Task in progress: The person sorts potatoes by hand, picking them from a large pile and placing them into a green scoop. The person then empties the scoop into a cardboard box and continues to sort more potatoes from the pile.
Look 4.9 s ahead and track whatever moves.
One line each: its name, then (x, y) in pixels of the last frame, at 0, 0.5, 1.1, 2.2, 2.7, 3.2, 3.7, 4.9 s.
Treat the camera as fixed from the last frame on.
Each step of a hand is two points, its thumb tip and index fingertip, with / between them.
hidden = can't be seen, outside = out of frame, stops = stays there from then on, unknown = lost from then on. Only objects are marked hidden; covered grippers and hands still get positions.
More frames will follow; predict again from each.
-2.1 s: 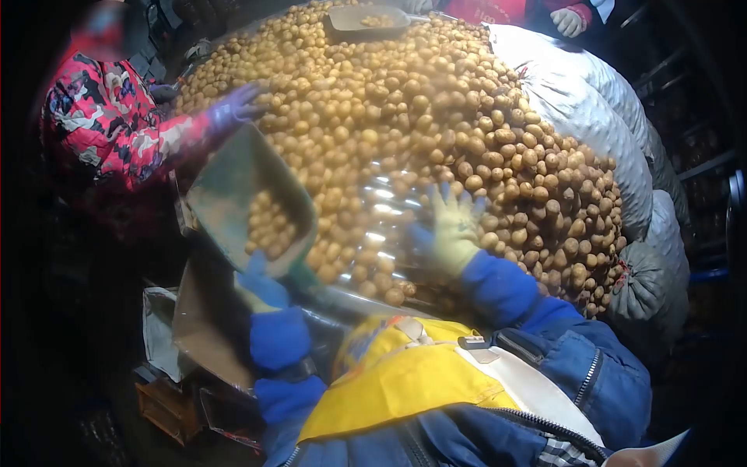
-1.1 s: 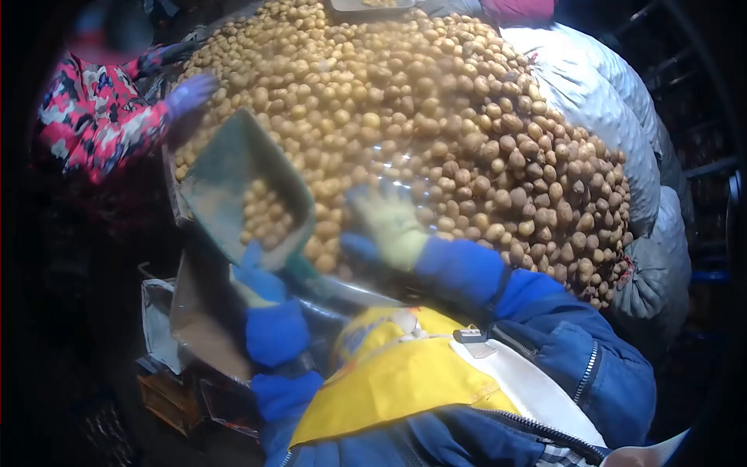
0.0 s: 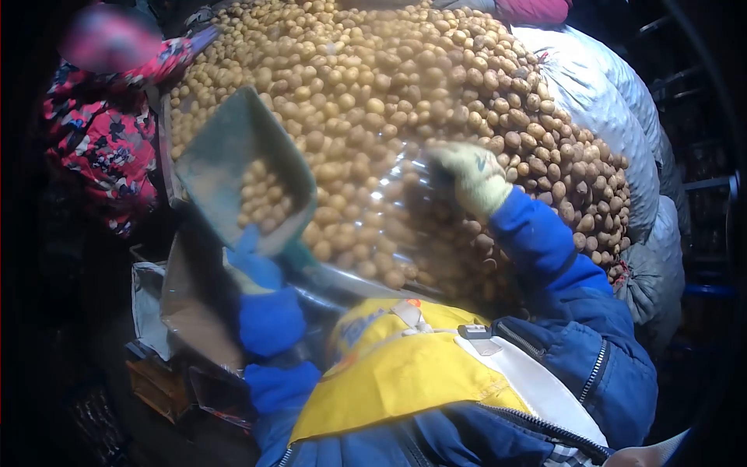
right hand: (438, 178)/(433, 161) (441, 234)/(431, 210) (426, 196)/(419, 188) (315, 170)/(303, 139) (444, 190)/(437, 174) (428, 181)/(427, 170) (426, 162)/(425, 160) (431, 163)/(431, 161)

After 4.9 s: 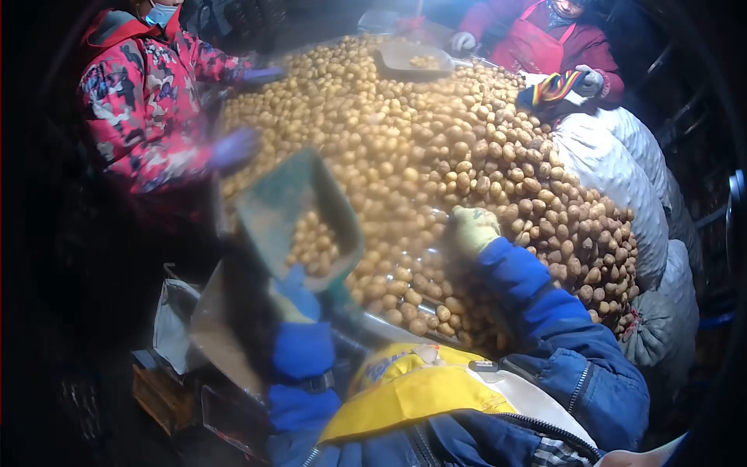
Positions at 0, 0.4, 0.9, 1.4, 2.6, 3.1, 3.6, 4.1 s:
green plastic scoop: (301, 222) (298, 219) (302, 220) (306, 223) (235, 308) (300, 221) stops
left hand: (297, 266)/(294, 256) (296, 264)/(291, 252) (300, 263)/(292, 255) (292, 266)/(294, 261) (260, 372)/(260, 367) (298, 260)/(301, 256) (295, 259)/(290, 253) (296, 263)/(287, 255)
right hand: (456, 227)/(455, 225) (368, 226)/(372, 207) (442, 198)/(446, 188) (434, 209)/(434, 214) (248, 417)/(227, 403) (349, 282)/(332, 263) (448, 285)/(429, 255) (376, 212)/(378, 181)

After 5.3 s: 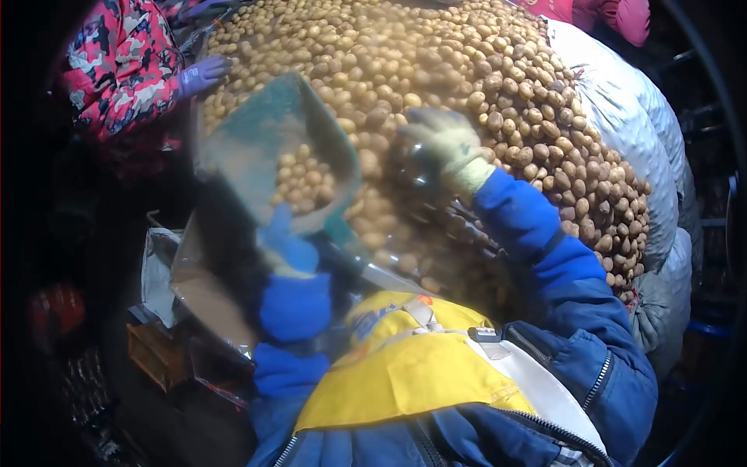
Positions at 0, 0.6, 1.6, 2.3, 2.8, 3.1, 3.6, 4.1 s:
right hand: (416, 162)/(406, 138) (458, 195)/(448, 189) (490, 244)/(478, 226) (486, 230)/(483, 220) (392, 169)/(387, 137) (458, 172)/(452, 141) (438, 210)/(420, 189) (400, 164)/(381, 140)

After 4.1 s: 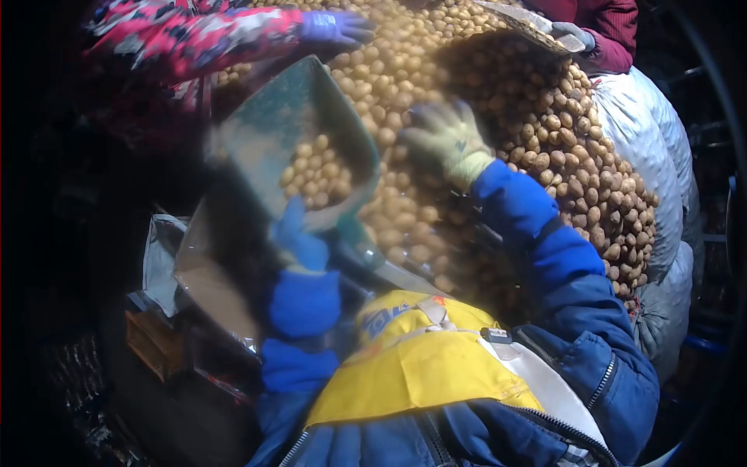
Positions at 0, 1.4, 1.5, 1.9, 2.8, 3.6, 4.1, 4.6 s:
left hand: (292, 196)/(299, 188) (293, 195)/(299, 196) (293, 195)/(298, 196) (293, 195)/(297, 196) (304, 192)/(298, 203) (302, 194)/(288, 201) (309, 191)/(305, 192) (294, 199)/(293, 191)
right hand: (419, 161)/(402, 136) (484, 200)/(480, 189) (491, 206)/(489, 197) (428, 181)/(414, 161) (437, 178)/(412, 159) (421, 179)/(409, 167) (429, 156)/(423, 143) (422, 150)/(413, 124)

